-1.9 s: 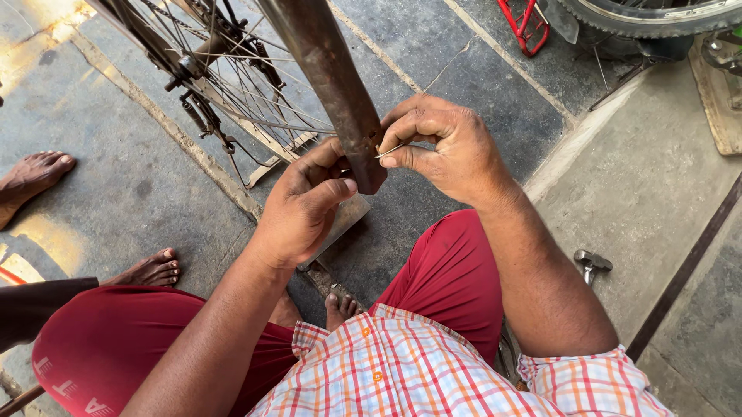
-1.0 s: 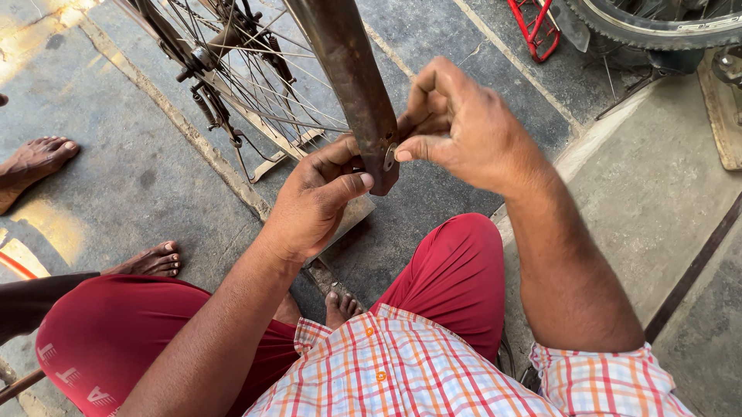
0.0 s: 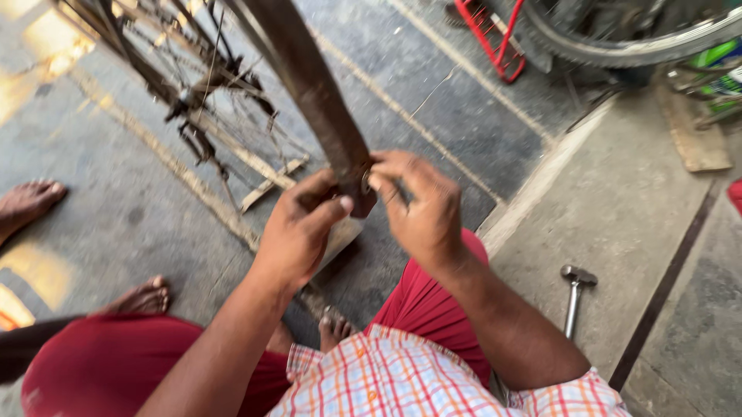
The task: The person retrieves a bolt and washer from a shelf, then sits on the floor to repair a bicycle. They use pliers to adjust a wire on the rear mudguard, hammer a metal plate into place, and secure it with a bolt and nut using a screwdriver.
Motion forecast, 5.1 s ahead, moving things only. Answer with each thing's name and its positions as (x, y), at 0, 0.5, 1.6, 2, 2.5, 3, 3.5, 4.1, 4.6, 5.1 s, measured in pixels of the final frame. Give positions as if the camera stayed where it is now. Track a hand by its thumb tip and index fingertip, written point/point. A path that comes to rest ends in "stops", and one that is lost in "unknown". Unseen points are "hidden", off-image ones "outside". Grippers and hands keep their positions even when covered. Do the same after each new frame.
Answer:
small bolt with washer: (366, 181) (367, 179) hidden hidden (366, 181) (365, 179) (363, 175) (357, 187) stops
brown metal bicycle mudguard: (313, 93) (309, 88) (307, 80) (308, 85) (314, 97) (314, 103) (314, 106) (304, 103) (304, 106) (310, 107)
left hand: (348, 205)/(360, 176) (351, 205)/(361, 176) (350, 199)/(360, 180) (350, 199)/(361, 178) (342, 166)/(362, 162) (349, 167)/(357, 157) (347, 165)/(354, 149) (339, 170)/(348, 157) (341, 176)/(348, 170) (345, 174)/(352, 158)
right hand: (374, 174)/(379, 164) (369, 181)/(374, 172) (361, 172)/(379, 175) (365, 170)/(378, 174) (355, 193)/(366, 147) (354, 192)/(365, 145) (349, 194)/(360, 132) (364, 186)/(343, 138) (361, 186)/(340, 146) (367, 183)/(344, 140)

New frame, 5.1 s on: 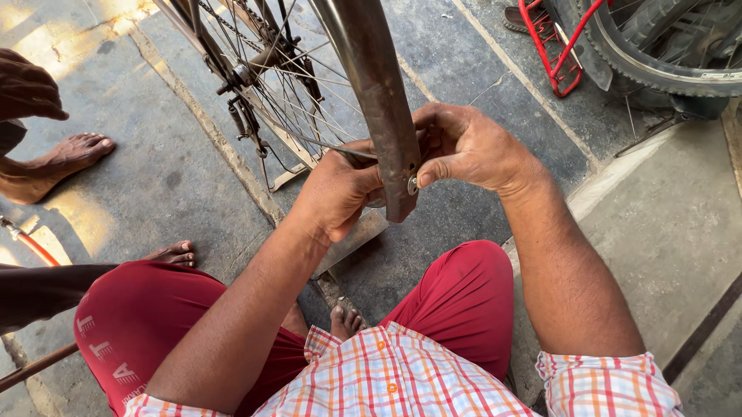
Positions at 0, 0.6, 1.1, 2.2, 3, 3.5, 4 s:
small bolt with washer: (413, 184) (411, 182) (414, 179) (413, 178) (413, 176) (411, 169) (413, 164)
brown metal bicycle mudguard: (377, 93) (376, 86) (375, 82) (366, 69) (371, 83) (374, 88) (376, 95)
left hand: (402, 166)/(409, 151) (392, 163)/(404, 150) (393, 167)/(404, 156) (378, 173)/(370, 152) (384, 152)/(394, 161) (381, 145)/(393, 153) (379, 147)/(391, 156)
right hand: (424, 179)/(404, 131) (417, 191)/(403, 133) (421, 186)/(410, 151) (422, 180)/(401, 148) (409, 190)/(429, 178) (419, 173)/(426, 165) (423, 154)/(424, 146)

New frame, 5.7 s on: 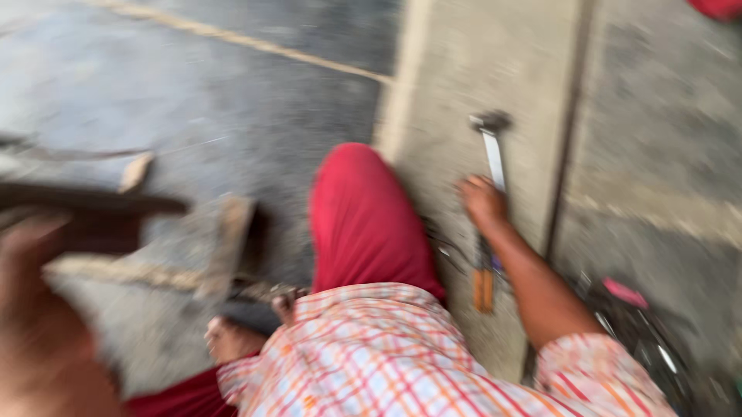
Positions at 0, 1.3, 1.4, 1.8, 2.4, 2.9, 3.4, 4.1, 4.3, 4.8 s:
brown metal bicycle mudguard: (81, 214) outside outside outside outside outside outside outside outside outside
left hand: (29, 237)/outside (45, 245)/(29, 228) (42, 245)/(27, 228) (47, 247)/(33, 225) (50, 244)/(27, 217) (49, 245)/(33, 220) (40, 249)/(29, 219) (32, 253)/(26, 231) (35, 257)/(35, 239) (29, 260)/(19, 234)
right hand: (461, 189)/(458, 184) outside outside (18, 253)/outside (12, 253)/outside (12, 255)/outside (19, 254)/outside (8, 245)/outside (1, 257)/outside (5, 248)/outside

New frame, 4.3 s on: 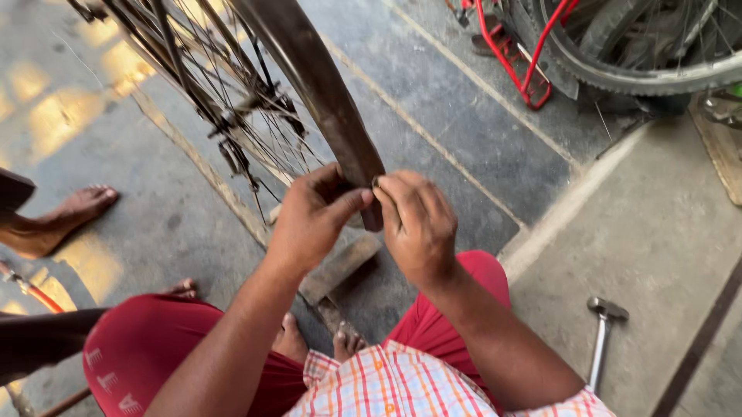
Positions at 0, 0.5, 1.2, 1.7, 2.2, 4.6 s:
brown metal bicycle mudguard: (322, 98) (327, 103) (306, 63) (312, 63) (310, 60) (388, 195)
right hand: (380, 181)/(385, 172) (381, 178)/(388, 167) (376, 176)/(389, 175) (384, 192)/(382, 167) (380, 186)/(383, 178) (581, 340)/(580, 333)

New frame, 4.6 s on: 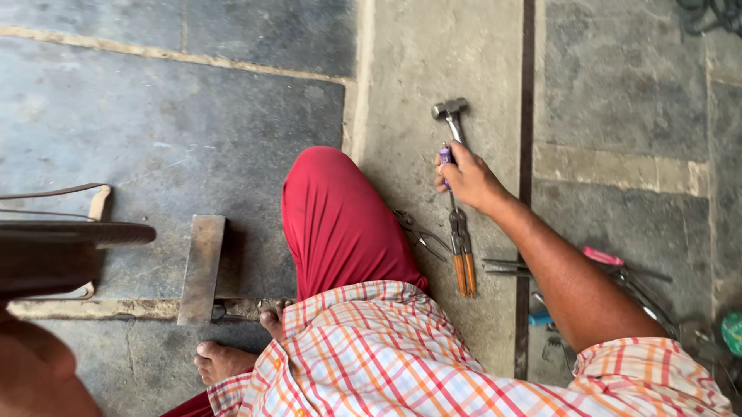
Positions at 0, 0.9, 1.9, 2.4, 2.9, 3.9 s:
brown metal bicycle mudguard: (52, 253) outside outside outside outside outside
purple-handled screwdriver: (446, 168) hidden (27, 287) (16, 294) (9, 296) (27, 265)
left hand: (2, 274)/outside outside outside outside outside outside
right hand: (440, 169)/(438, 162) (439, 174)/(444, 174) (96, 280)/outside (91, 290)/outside (64, 292)/outside (57, 286)/(83, 231)

